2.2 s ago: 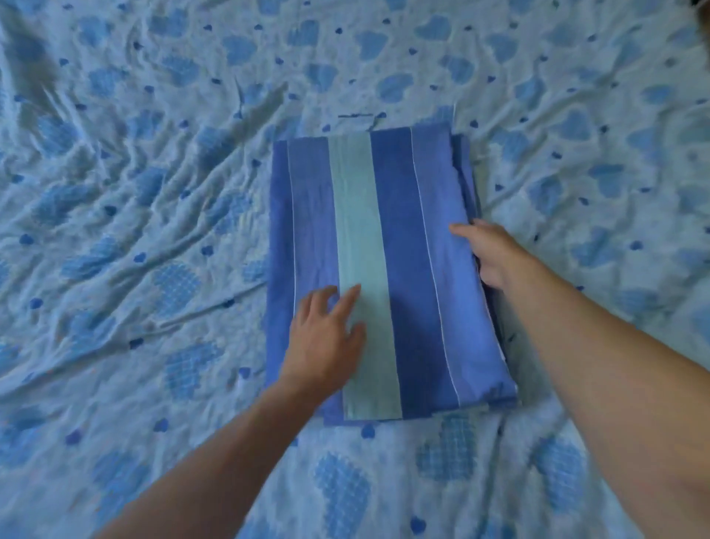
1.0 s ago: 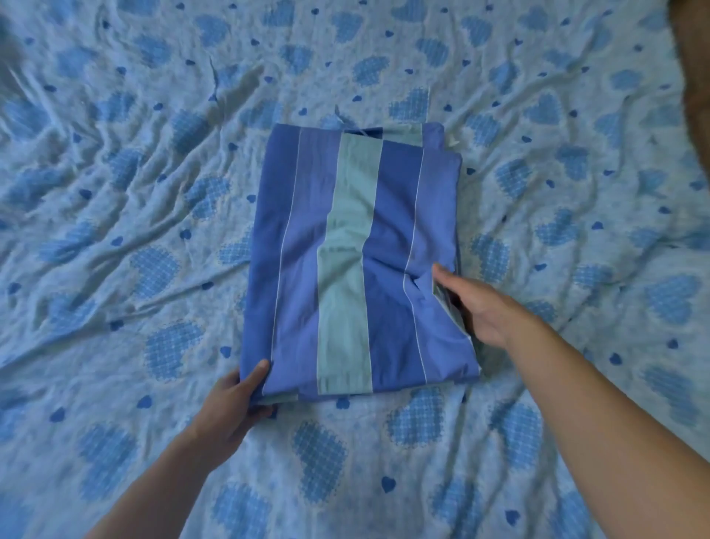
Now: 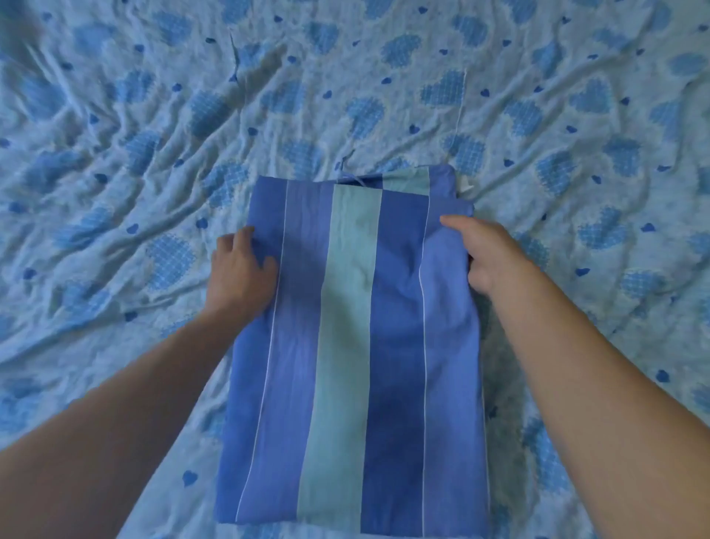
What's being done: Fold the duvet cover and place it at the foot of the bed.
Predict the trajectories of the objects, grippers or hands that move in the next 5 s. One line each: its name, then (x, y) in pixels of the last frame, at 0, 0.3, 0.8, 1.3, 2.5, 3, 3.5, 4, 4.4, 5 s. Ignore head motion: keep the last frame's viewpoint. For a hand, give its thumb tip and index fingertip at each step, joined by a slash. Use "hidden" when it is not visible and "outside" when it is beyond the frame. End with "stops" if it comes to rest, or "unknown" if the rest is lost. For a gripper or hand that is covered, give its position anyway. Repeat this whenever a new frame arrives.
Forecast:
blue striped duvet cover: (357, 356) (357, 339) (350, 303) (358, 330) (375, 340) (377, 339) (358, 330) (364, 341) (364, 341) (357, 242)
left hand: (264, 262)/(250, 231) (292, 201)/(290, 182) (251, 194)/(248, 183) (370, 272)/(364, 239) (422, 239)/(460, 240) (441, 227)/(471, 206) (363, 462)/(374, 417) (224, 385)/(276, 342) (259, 376)/(296, 346) (257, 265)/(261, 280)
right hand: (438, 219)/(438, 225) (432, 242)/(438, 246) (423, 200)/(429, 190) (423, 282)/(424, 292) (456, 405)/(458, 410) (481, 460)/(495, 469) (492, 419)/(500, 415) (451, 346)/(414, 328) (477, 367)/(426, 332) (446, 236)/(450, 261)

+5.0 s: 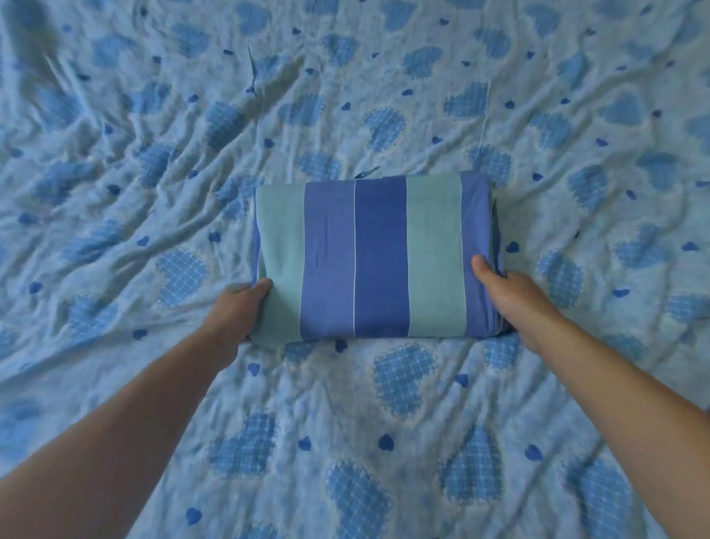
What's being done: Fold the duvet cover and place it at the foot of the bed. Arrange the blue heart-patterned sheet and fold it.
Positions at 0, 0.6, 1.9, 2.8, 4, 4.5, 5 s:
blue striped duvet cover: (377, 258) (380, 262) outside hidden hidden hidden hidden
blue heart-patterned sheet: (333, 139) (333, 139) (333, 139) (89, 154) outside (135, 285) (213, 299)
left hand: (272, 281)/(276, 297) (294, 282)/(275, 248) outside unknown
right hand: (473, 253)/(475, 279) (450, 219)/(482, 184) outside unknown

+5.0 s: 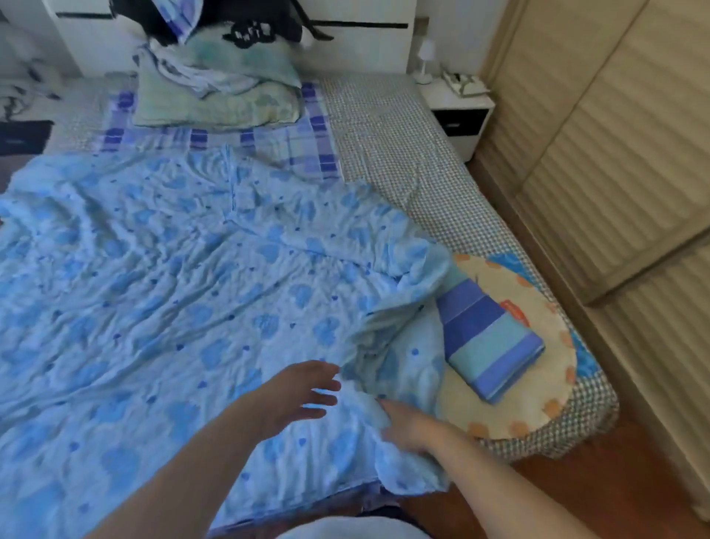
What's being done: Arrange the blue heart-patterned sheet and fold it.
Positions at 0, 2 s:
blue heart-patterned sheet: (222, 317) (269, 283)
left hand: (330, 370)/(336, 375) (276, 331)/(280, 331)
right hand: (378, 431)/(368, 407) (392, 249)/(408, 218)

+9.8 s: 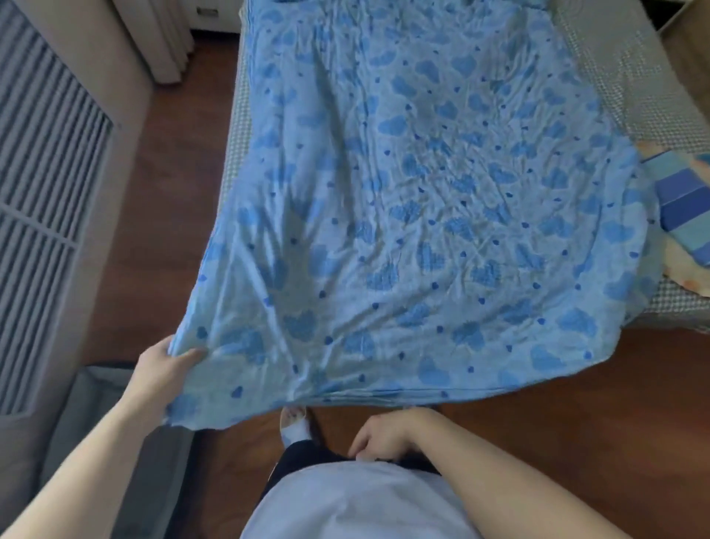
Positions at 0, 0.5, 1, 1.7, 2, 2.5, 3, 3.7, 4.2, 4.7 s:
blue heart-patterned sheet: (410, 211) (494, 203) (511, 235) (578, 223) (554, 200) (473, 207) (474, 231) (486, 216) (462, 163) (442, 133)
left hand: (209, 351)/(207, 343) (502, 313)/(489, 286) (534, 377)/(523, 373) (551, 339)/(539, 333) (599, 259)/(598, 276) unknown
right hand: (358, 451)/(350, 451) (601, 374)/(594, 380) (637, 322)/(635, 318) outside (609, 319)/(616, 309) (520, 348)/(517, 347) (567, 308)/(574, 305) (499, 246)/(503, 237) (483, 172)/(492, 162) (448, 153)/(454, 145)

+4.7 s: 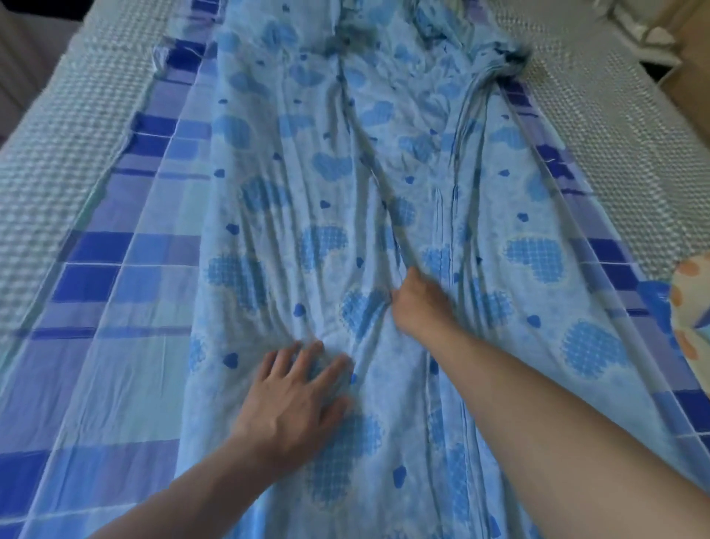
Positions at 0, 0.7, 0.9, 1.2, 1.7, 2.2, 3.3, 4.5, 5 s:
blue heart-patterned sheet: (388, 256) (375, 209) (387, 199) (384, 201) (361, 207) (395, 348) (449, 521) (412, 255) (450, 213)
left hand: (339, 397)/(338, 359) (325, 264)/(321, 227) (314, 259)/(308, 225) (312, 262)/(305, 227) (313, 259)/(305, 228) (402, 361)/(375, 333) outside (222, 356)/(220, 378) (252, 269)/(244, 297)
right hand: (401, 294)/(413, 276) (388, 189)/(395, 197) (405, 207)/(411, 216) (473, 201)/(490, 186) (348, 214)/(360, 196) (462, 520)/(460, 479) outside (526, 355)/(483, 368) (596, 287)/(594, 306)

